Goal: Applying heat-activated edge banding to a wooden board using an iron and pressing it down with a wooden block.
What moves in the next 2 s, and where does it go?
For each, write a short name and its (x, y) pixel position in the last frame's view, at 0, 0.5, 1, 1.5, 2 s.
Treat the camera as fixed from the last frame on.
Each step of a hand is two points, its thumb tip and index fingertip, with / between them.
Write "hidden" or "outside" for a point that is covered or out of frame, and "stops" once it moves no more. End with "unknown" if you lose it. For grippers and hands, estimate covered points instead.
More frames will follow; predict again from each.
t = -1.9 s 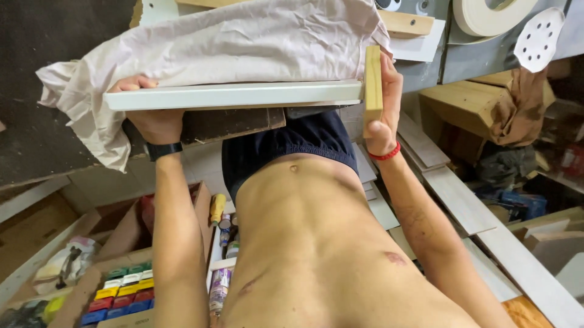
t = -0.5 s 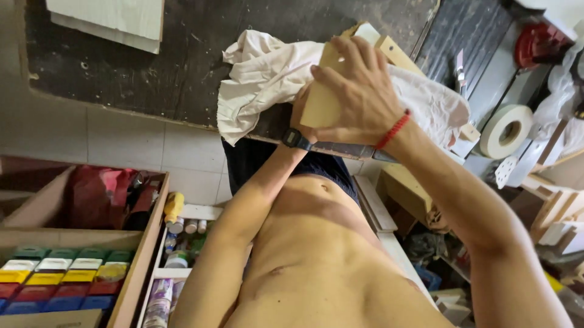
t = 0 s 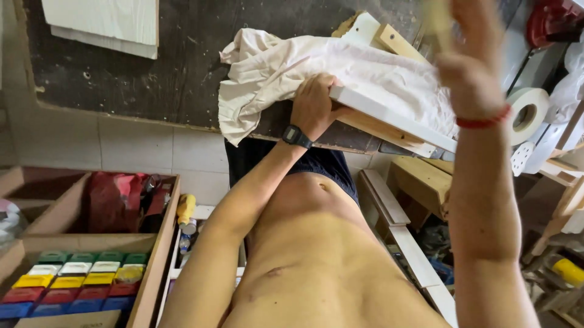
wooden pressing block: (438, 27) (499, 128) (523, 143) (482, 119) (478, 121)
short white edge-banded board: (392, 118) (393, 118) (421, 131) (400, 127) (395, 124)
left hand: (355, 110)/(337, 85) (327, 109)/(325, 67) (351, 131)/(340, 64) (389, 140)/(426, 118) (382, 131)/(392, 123)
right hand: (429, 61)/outside (520, 139)/(511, 108) (551, 152)/(557, 126) (478, 119)/(526, 111) (478, 124)/(527, 118)

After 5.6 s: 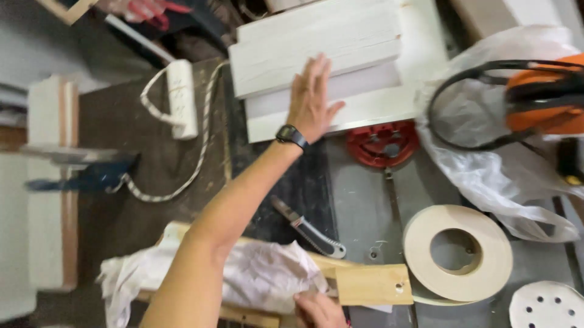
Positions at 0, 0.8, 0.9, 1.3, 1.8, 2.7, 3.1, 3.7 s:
long white wood-grain board: (47, 191) (47, 191) (47, 191) (47, 191) (42, 181) outside outside outside
pale pink cloth: (233, 273) (216, 272) (215, 265) (190, 272) stops
left hand: (346, 103)/(328, 61) outside outside/(117, 322) (69, 224)/(33, 220) (64, 199)/(22, 192) outside outside outside
right hand: (298, 309)/(295, 297) (307, 304)/(298, 294) (310, 306)/(300, 291) (242, 322)/(239, 313) outside outside outside outside

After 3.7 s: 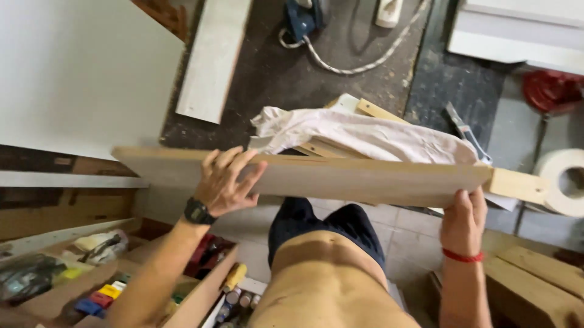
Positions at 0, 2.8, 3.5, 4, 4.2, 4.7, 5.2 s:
long white wood-grain board: (306, 178) (377, 169) (364, 157) (351, 155) (347, 154) (348, 150) (358, 155)
pale pink cloth: (365, 137) (365, 137) (365, 137) (353, 110) (372, 111) (358, 116) (358, 116)
left hand: (256, 184)/(263, 162) (316, 145)/(316, 136) (298, 136)/(311, 129) (302, 141)/(308, 130) (303, 141)/(307, 131) (309, 141)/(311, 129) (358, 175)/(376, 144)
right hand: (463, 188)/(459, 164) (561, 246)/(538, 222) (528, 213)/(504, 197) (434, 162)/(436, 157) (470, 124)/(473, 116) (453, 199)/(456, 196) (380, 171)/(401, 148)

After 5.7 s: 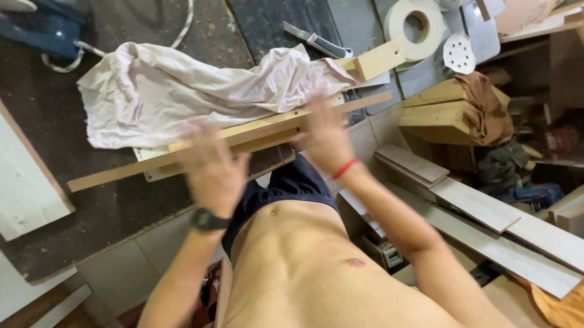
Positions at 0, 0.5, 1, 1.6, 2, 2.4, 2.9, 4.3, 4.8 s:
long white wood-grain board: (237, 139) (237, 139) (238, 139) (252, 131) stops
roll of white edge banding: (414, 27) (414, 27) (414, 27) (414, 27) (431, 13) (460, 88) (371, 161) (422, 90) (415, 88)
left hand: (241, 156)/(213, 124) (143, 178)/(95, 158) (60, 180)/(68, 172) (270, 207)/(256, 200) (303, 173)/(293, 166) (396, 128)/(391, 109) (338, 152)/(332, 149) unknown
right hand: (294, 133)/(309, 99) (395, 102)/(402, 78) (398, 88)/(392, 86) (415, 76)/(416, 39) (439, 40)/(436, 25) (482, 90)/(459, 93) (366, 161)/(361, 163) (406, 98)/(406, 101) (400, 92)/(402, 95)

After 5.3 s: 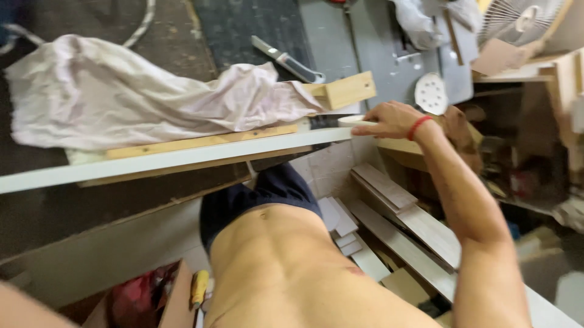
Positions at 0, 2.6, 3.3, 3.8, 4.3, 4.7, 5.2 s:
white edge banding strip: (173, 158) (168, 158) (170, 161) (197, 157) (199, 152) (183, 157) (187, 156)
right hand: (353, 132)/(370, 131) (351, 131)/(365, 125) (350, 133)/(364, 128) (356, 132)/(379, 143) (358, 131)/(379, 140) (348, 133)/(361, 131) (351, 132)/(374, 137)

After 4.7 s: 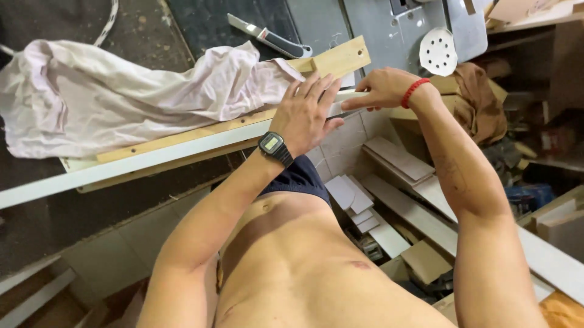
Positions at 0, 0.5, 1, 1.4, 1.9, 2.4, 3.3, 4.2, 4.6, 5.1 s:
roll of white edge banding: (358, 94) (358, 94) (355, 93) (365, 87) (364, 94) (435, 90) (403, 31) stops
white edge banding strip: (169, 152) (172, 151) (170, 153) (171, 156) (160, 156) (164, 153) (164, 154) (177, 154) (187, 140) (204, 132)
left hand: (344, 118)/(340, 79) (333, 117)/(328, 102) (340, 107)/(325, 107) (340, 107)/(325, 107) (340, 106)/(324, 111) (336, 106)/(322, 112) (340, 107)/(324, 103) (341, 108)/(339, 109) (344, 102)/(340, 102) outside
right hand: (340, 107)/(357, 103) (344, 106)/(372, 107) (340, 107)/(371, 104) (338, 110)/(376, 102) (333, 109)/(381, 108) (410, 100)/(435, 106) (373, 62)/(378, 53) (358, 111)/(356, 104) (354, 102)/(354, 102) (348, 101)/(353, 98)

